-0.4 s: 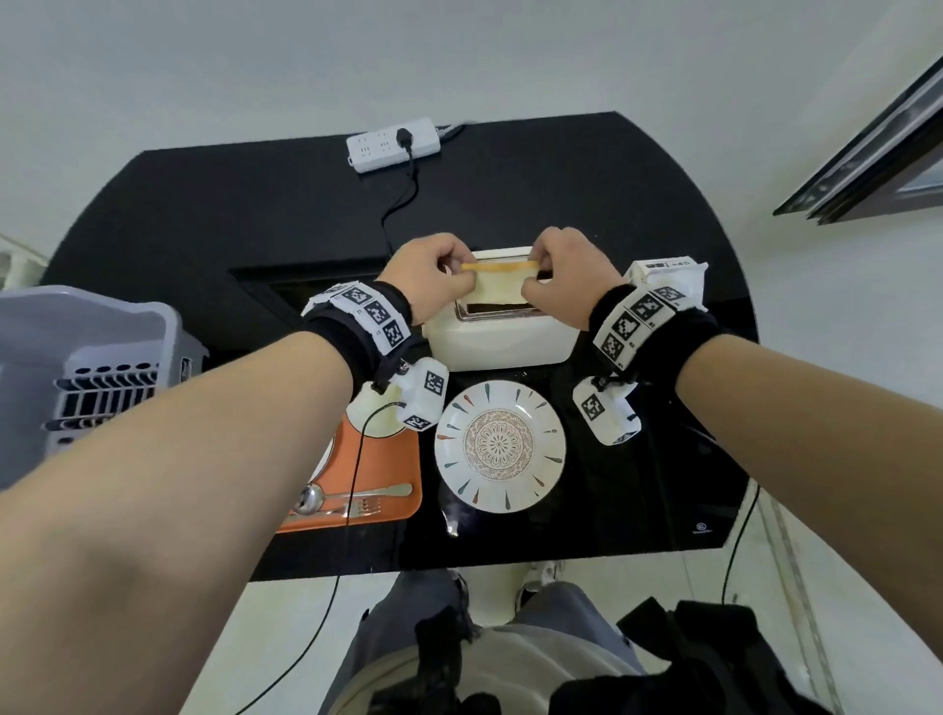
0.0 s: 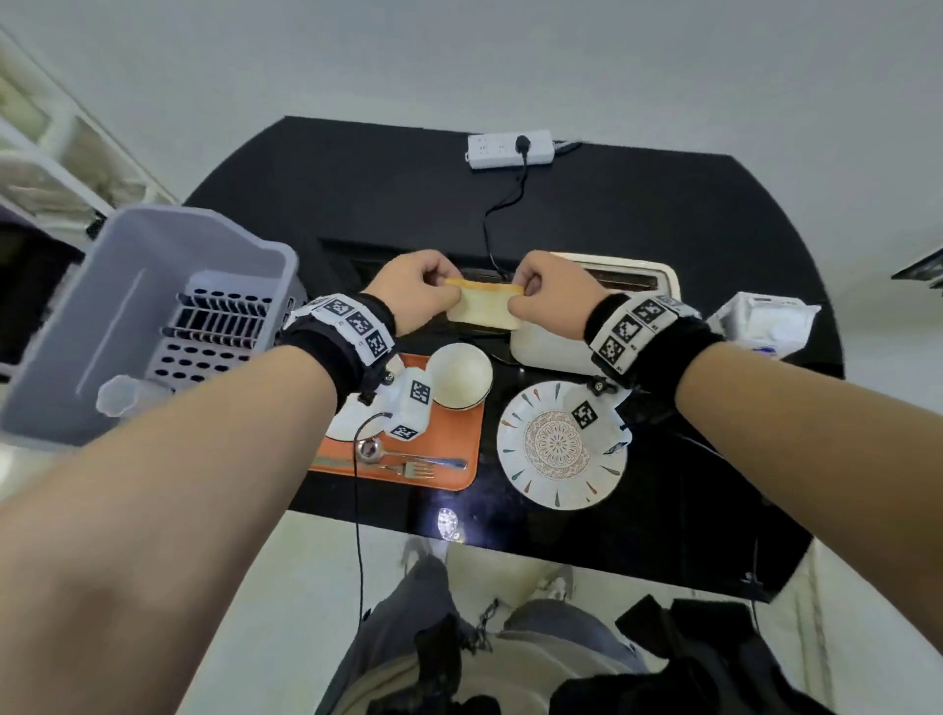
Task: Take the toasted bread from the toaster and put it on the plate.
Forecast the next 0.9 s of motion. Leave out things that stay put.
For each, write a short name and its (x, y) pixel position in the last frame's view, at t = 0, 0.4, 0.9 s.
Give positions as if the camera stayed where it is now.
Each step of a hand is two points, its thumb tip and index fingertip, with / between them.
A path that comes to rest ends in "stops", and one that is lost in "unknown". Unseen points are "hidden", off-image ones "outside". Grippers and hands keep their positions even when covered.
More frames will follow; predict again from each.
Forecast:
slice of toasted bread: (483, 302) (361, 361) (362, 385)
left hand: (454, 291)/(457, 285) (339, 338)/(335, 336) (340, 362)/(335, 356)
right hand: (513, 304)/(518, 293) (384, 352)/(393, 346) (373, 374)/(387, 366)

